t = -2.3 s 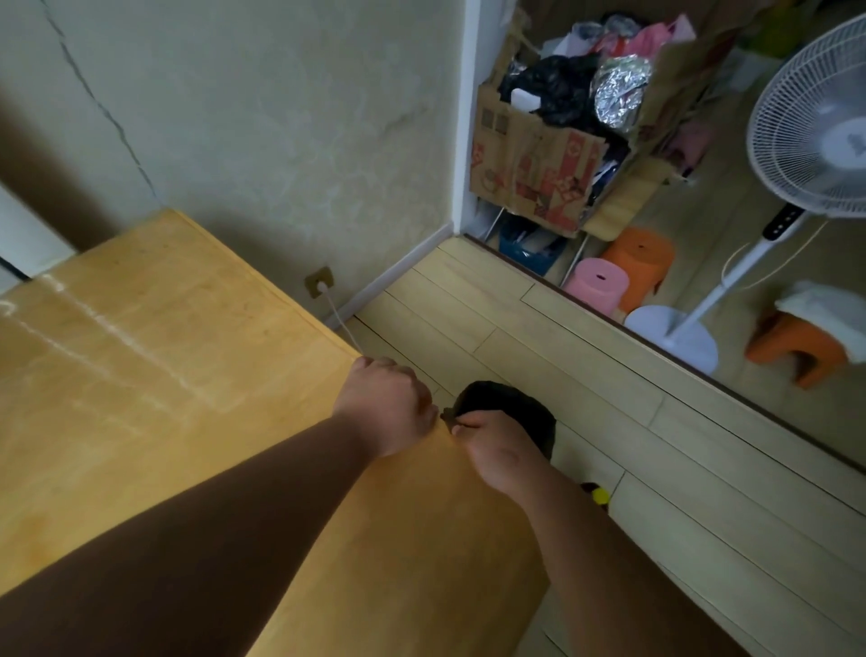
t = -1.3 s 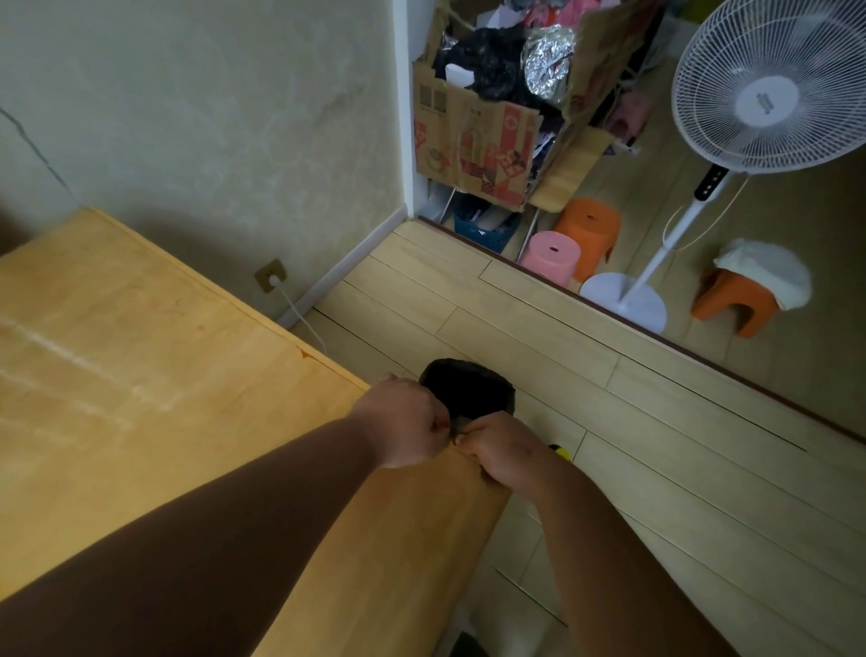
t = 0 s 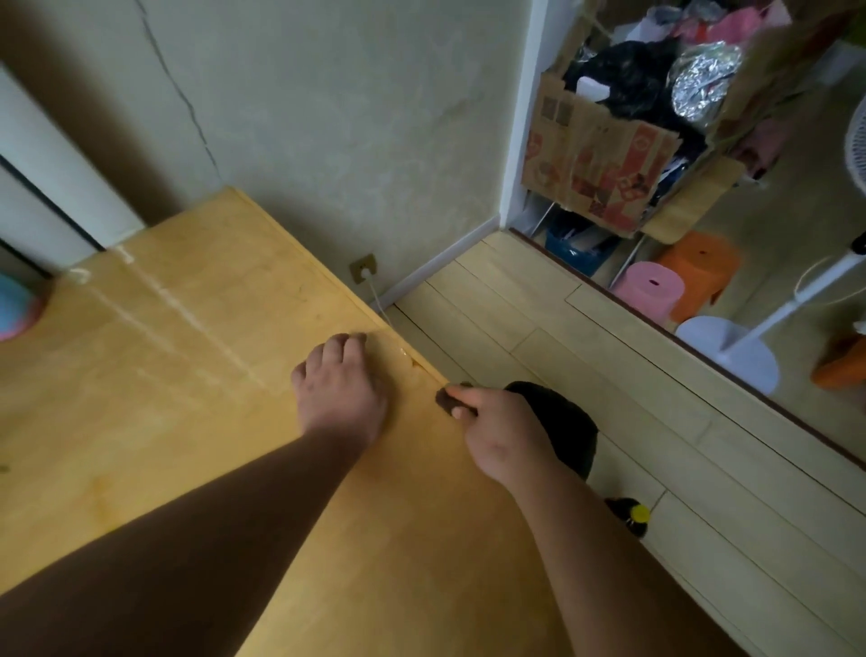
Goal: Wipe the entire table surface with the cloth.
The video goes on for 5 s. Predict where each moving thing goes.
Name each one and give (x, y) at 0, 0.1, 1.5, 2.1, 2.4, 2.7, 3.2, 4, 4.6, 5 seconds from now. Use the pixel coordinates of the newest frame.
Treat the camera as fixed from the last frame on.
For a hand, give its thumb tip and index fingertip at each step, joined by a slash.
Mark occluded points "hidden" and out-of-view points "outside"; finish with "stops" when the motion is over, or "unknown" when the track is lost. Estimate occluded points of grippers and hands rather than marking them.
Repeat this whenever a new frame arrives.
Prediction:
brown cloth: (449, 400) (438, 388) (435, 323) (428, 322) (420, 304) (405, 334) (407, 357) (373, 345) (294, 344) (242, 360)
left hand: (369, 367)/(358, 331) (358, 364)/(344, 334) (369, 333)/(393, 328) (385, 335)/(407, 333) (372, 342)/(395, 333) (381, 342)/(393, 345) (379, 348)/(387, 341) (318, 331)/(319, 314) (254, 328)/(254, 317) (211, 364)/(203, 344)
right hand: (459, 400)/(448, 378) (447, 388)/(438, 365) (442, 287)/(443, 272) (439, 277)/(438, 267) (434, 302)/(441, 277) (405, 328)/(400, 311) (420, 359)/(404, 357) (366, 347)/(366, 325) (335, 296)/(326, 289) (250, 355)/(239, 336)

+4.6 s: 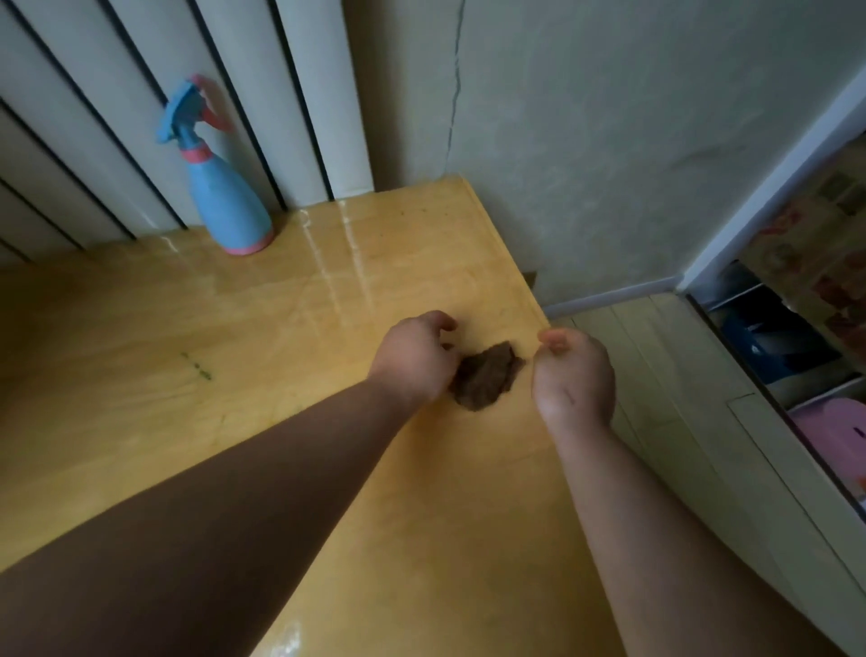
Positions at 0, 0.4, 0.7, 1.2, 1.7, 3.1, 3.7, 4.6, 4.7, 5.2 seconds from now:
brown cloth: (484, 375) (424, 365) (338, 364) (168, 460) (249, 377) (225, 538) (190, 463) (239, 430) (224, 419) (165, 312)
left hand: (455, 344)/(455, 329) (401, 361)/(396, 333) (317, 374)/(317, 343) (138, 367)/(154, 347) (127, 364)/(143, 349) (144, 439)/(162, 437) (162, 411)/(141, 417) (169, 432)/(183, 389) (118, 408)/(118, 367) (75, 345)/(67, 320)
right hand: (549, 345)/(540, 331) (435, 365)/(429, 338) (347, 362)/(341, 333) (170, 460)/(131, 454) (243, 376)/(254, 369) (180, 511)/(189, 493) (208, 427)/(231, 428) (172, 460)/(198, 392) (157, 447)/(196, 380) (115, 326)/(149, 278)

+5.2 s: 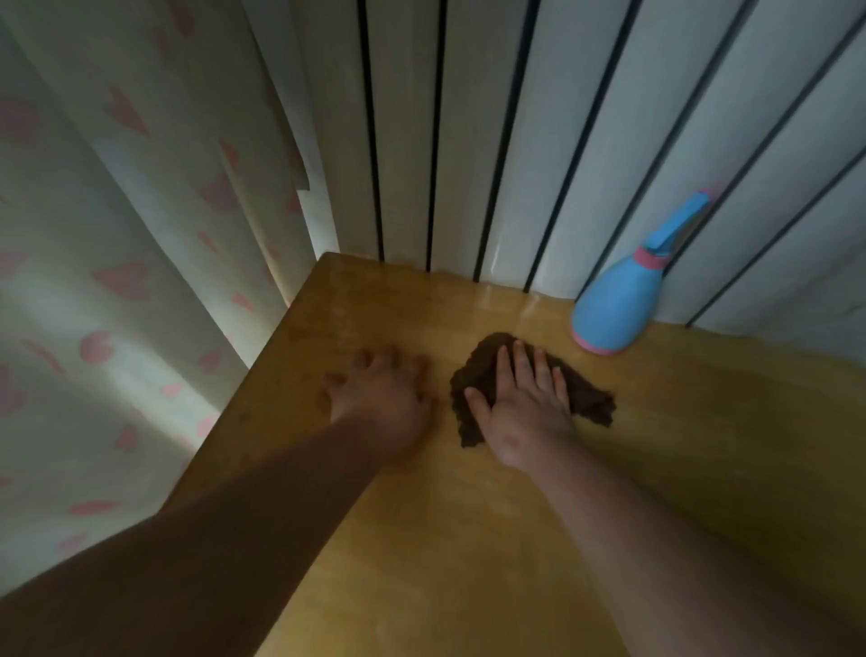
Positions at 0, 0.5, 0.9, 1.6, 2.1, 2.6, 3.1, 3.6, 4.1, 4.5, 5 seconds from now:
brown cloth: (514, 386) (464, 313) (374, 284) (325, 362) (294, 510) outside outside outside (634, 655) (681, 618) (679, 605)
left hand: (435, 385)/(425, 348) (415, 341)/(385, 327) (341, 341)/(324, 323) (249, 396)/(273, 371) (176, 555)/(204, 541) outside outside (528, 604)/(527, 581) (596, 556)/(581, 579) (598, 565)/(620, 525) (657, 584)/(624, 572)
right hand: (471, 381)/(506, 340) (422, 314)/(453, 280) (329, 293)/(345, 258) (268, 396)/(272, 350) (214, 583)/(223, 497) outside outside outside/(560, 620) (704, 626)/(695, 611) (739, 602)/(763, 526) (726, 555)/(718, 558)

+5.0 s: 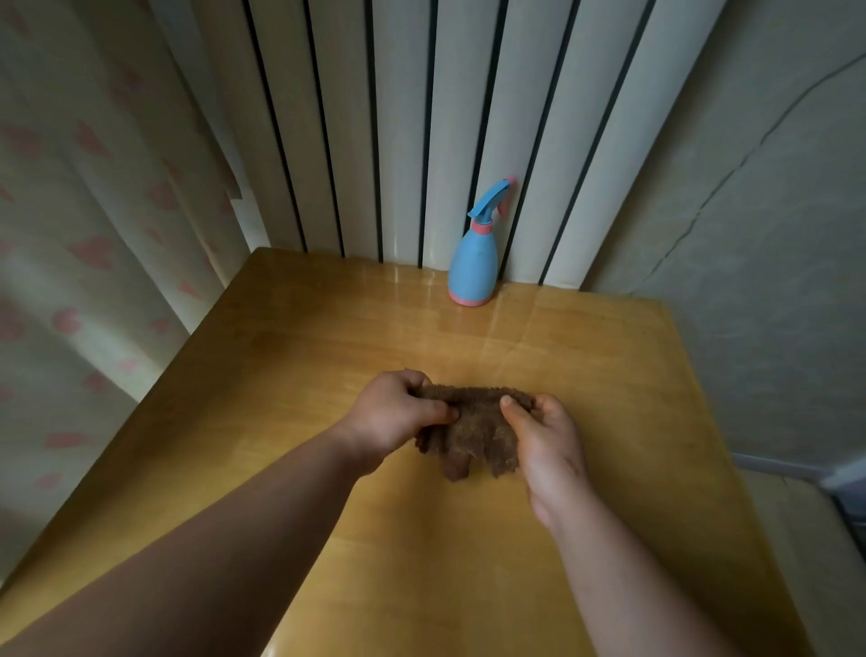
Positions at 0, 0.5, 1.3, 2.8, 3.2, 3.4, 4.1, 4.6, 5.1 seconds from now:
brown cloth: (472, 425) (451, 415) (482, 369) (560, 315) (637, 321) (577, 310) (603, 386) (625, 461) (599, 440)
left hand: (453, 409)/(438, 409) (438, 389)/(444, 388) (464, 376)/(466, 343) (519, 381)/(515, 321) (528, 381)/(527, 321) (527, 381)/(525, 320) (529, 396)/(527, 334) (575, 442)/(582, 404) (580, 433)/(574, 414)
right hand: (501, 393)/(502, 400) (499, 392)/(477, 396) (478, 375)/(491, 342) (556, 320)/(563, 298) (624, 322)/(641, 307) (575, 316)/(578, 295) (604, 399)/(603, 367) (645, 455)/(632, 439) (629, 407)/(612, 399)

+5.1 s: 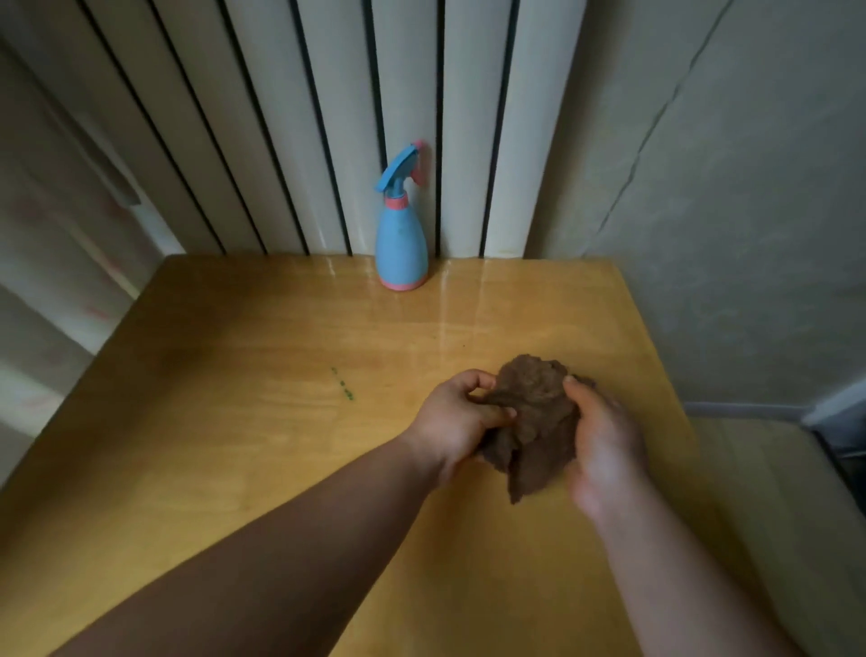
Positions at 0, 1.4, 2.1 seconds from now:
brown cloth: (533, 420) (318, 318) (314, 307)
blue and pink spray bottle: (401, 234) (398, 260) (412, 273)
left hand: (512, 415)/(505, 394) (304, 320)/(321, 316) (315, 307)/(317, 284)
right hand: (562, 380)/(544, 373) (364, 234)/(398, 223) (371, 256)/(414, 243)

